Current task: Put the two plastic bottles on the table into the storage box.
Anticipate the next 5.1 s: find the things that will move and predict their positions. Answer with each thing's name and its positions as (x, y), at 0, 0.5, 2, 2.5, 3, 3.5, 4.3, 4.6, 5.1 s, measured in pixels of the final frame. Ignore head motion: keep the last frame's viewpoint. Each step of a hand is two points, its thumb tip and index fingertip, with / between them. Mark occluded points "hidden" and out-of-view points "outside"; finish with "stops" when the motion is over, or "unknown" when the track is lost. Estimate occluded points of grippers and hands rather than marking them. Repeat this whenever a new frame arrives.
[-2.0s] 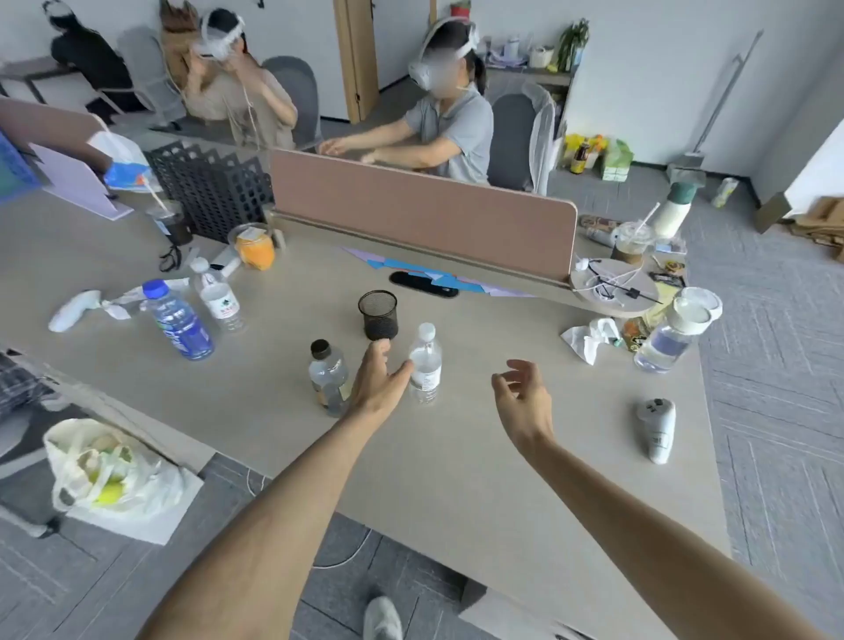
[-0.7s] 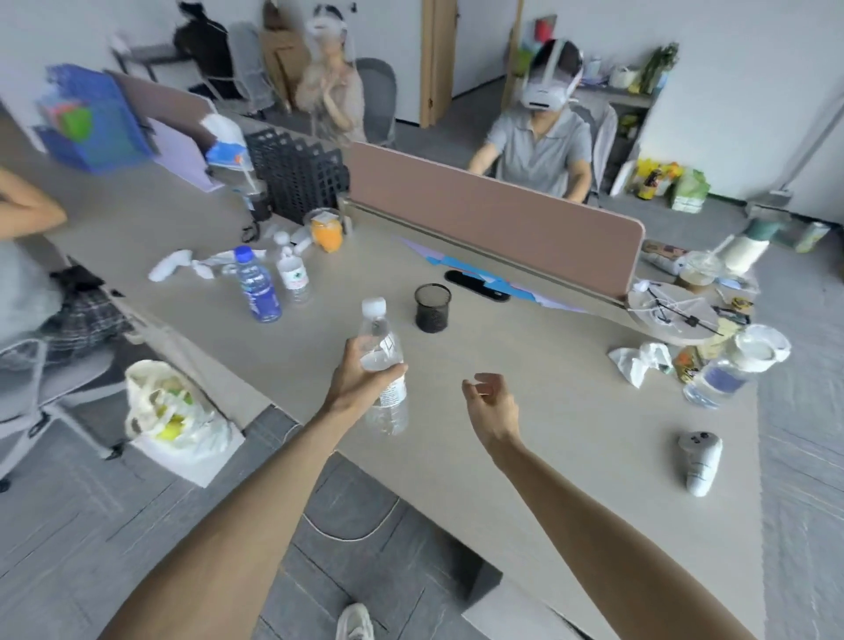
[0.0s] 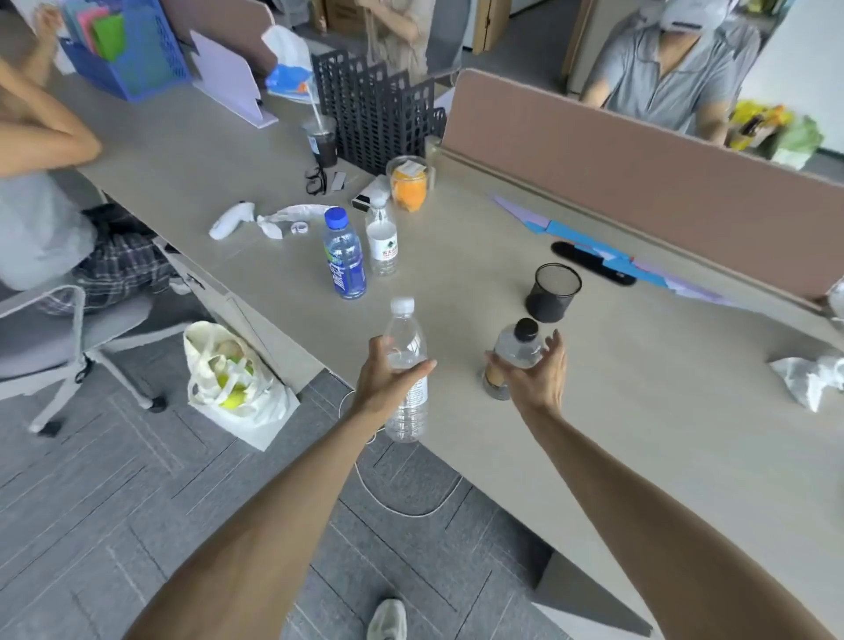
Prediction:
clear water bottle with white cap: (406, 371) (443, 354) hidden hidden outside outside outside outside outside
black-capped bottle with brown label: (510, 359) (549, 376) outside outside outside outside stops
left hand: (433, 362)/(396, 343) (472, 357)/(441, 328) unknown
right hand: (487, 355)/(550, 334) (536, 356)/(565, 360) unknown

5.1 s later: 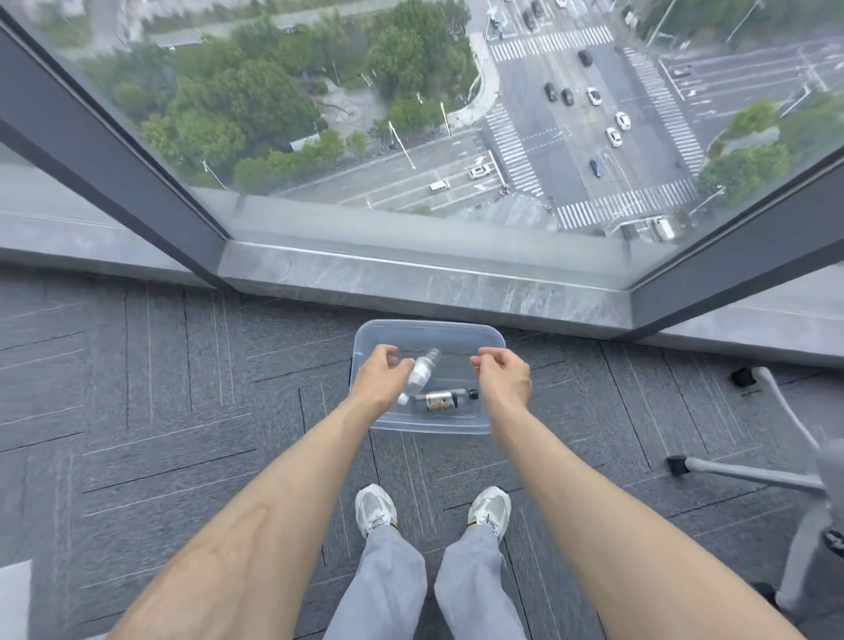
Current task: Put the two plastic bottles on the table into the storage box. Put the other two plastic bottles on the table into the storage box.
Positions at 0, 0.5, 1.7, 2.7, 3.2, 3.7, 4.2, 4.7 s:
left hand: (410, 356)/(396, 346) (291, 353)/(312, 352) unknown
right hand: (489, 361)/(476, 350) (454, 341)/(435, 329) unknown

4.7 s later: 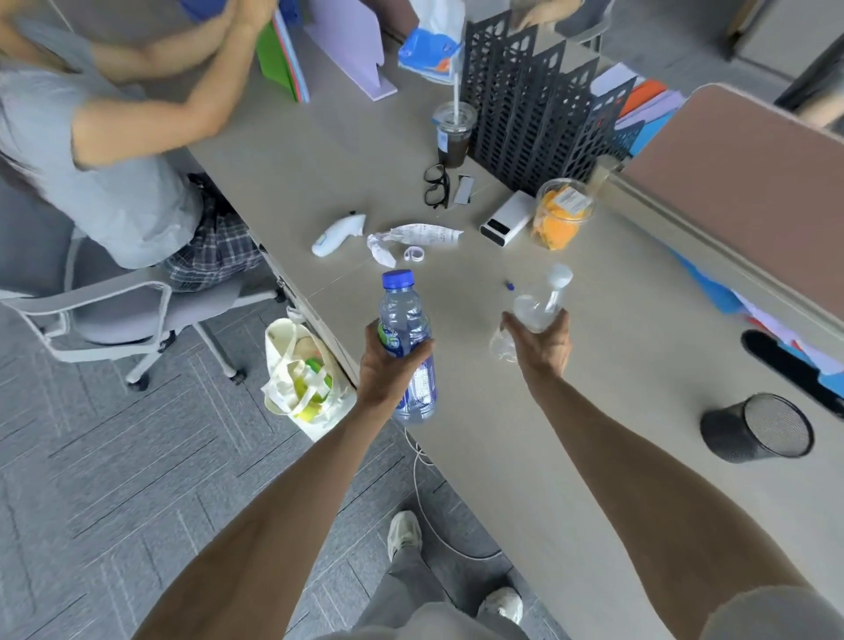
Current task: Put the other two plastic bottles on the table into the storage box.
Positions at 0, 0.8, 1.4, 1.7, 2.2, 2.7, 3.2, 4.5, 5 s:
blue-capped bottle with blue label: (407, 346) (695, 505) outside hidden hidden hidden outside outside outside
clear bottle with white logo label: (530, 317) (769, 579) outside outside hidden outside outside outside outside
left hand: (430, 343)/(398, 325) (736, 526)/(698, 482) outside unknown
right hand: (504, 314)/(539, 310) (788, 576)/(805, 586) outside unknown

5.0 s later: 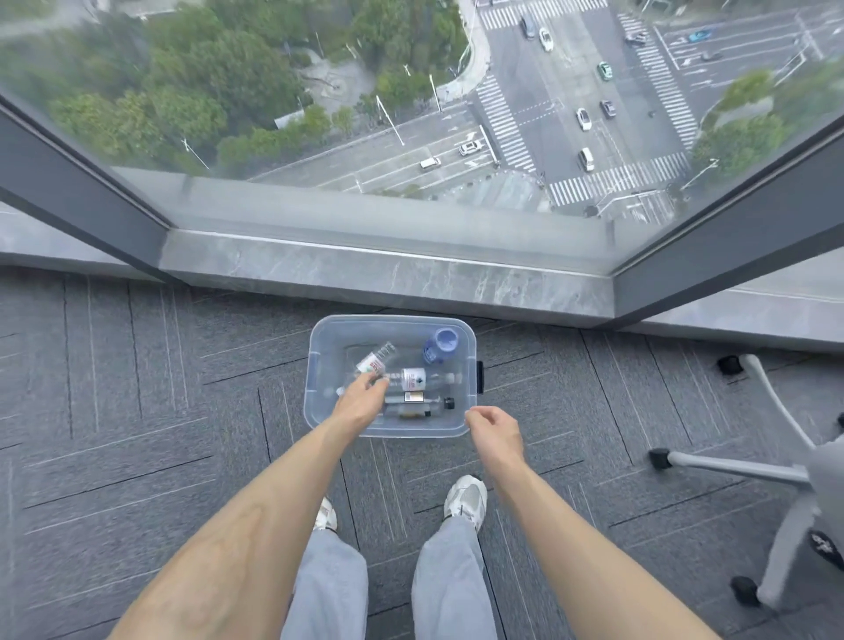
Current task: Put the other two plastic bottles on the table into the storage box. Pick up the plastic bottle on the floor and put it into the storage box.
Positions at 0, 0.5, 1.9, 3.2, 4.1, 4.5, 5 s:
left hand: (384, 377)/(377, 371) (342, 404)/(349, 406) unknown
right hand: (472, 416)/(468, 411) (482, 391)/(470, 388) unknown

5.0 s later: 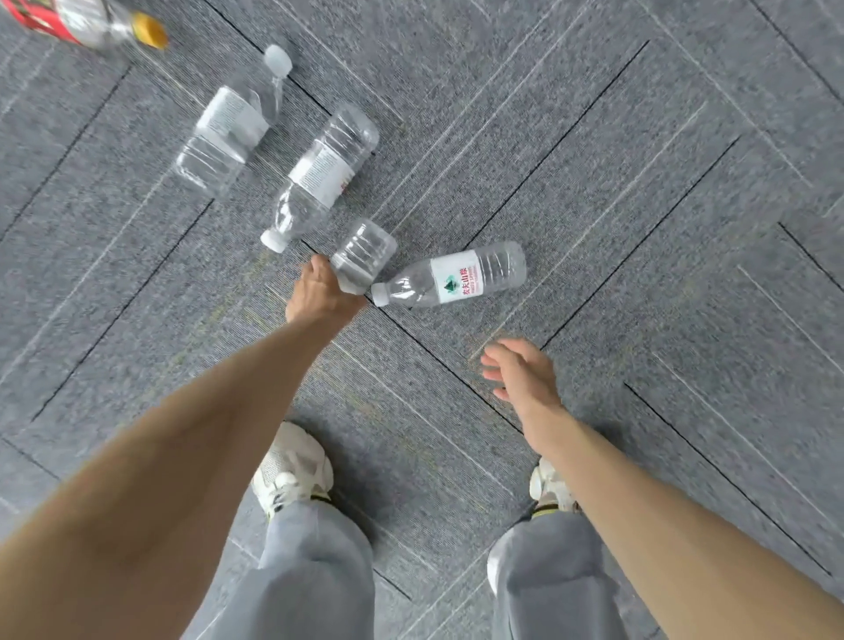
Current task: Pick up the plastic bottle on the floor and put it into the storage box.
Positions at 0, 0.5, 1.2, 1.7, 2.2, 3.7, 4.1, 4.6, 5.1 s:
clear ribbed bottle with white label: (351, 268) (293, 315) (274, 351) (359, 352) hidden hidden hidden hidden outside
clear bottle with red and green logo: (452, 277) (452, 277) (463, 286) (653, 287) hidden hidden hidden hidden outside
left hand: (362, 305)/(328, 266) (322, 317)/(280, 288) (292, 356)/(264, 341) (430, 318)/(346, 311) unknown
right hand: (487, 351)/(492, 345) (485, 337)/(484, 344) (440, 254)/(495, 305) (607, 233)/(676, 254) unknown

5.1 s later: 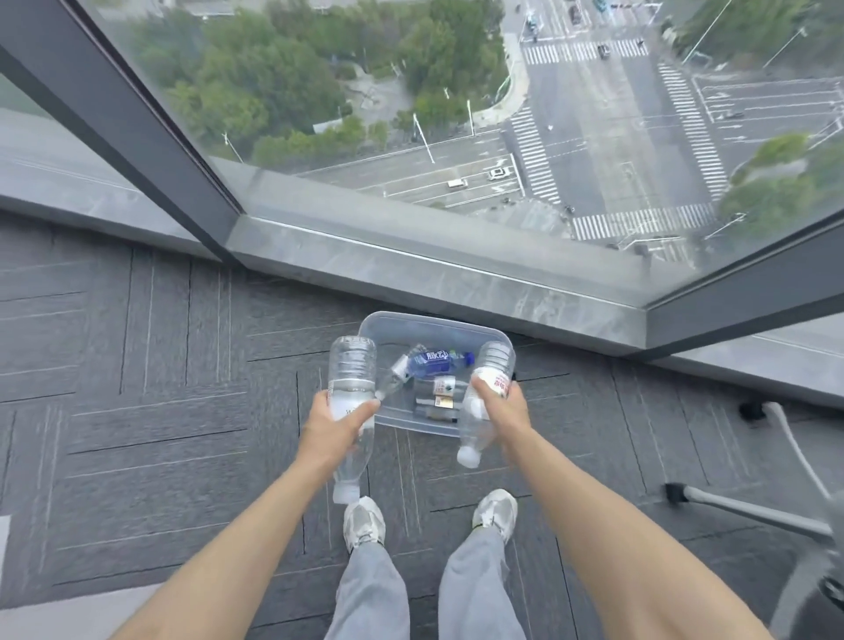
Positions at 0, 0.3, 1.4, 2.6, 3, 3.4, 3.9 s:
clear ribbed bottle with white label: (351, 414) (368, 417) (400, 377) (393, 379) (393, 379) hidden hidden
clear bottle with red and green logo: (485, 400) (462, 372) (477, 361) hidden hidden hidden hidden
left hand: (376, 401)/(349, 395) (397, 401)/(370, 394) (423, 372)/(388, 357) (591, 530)/(596, 539) outside unknown
right hand: (472, 374)/(495, 383) (476, 389)/(500, 390) (468, 410)/(476, 400) outside/(738, 597) outside unknown

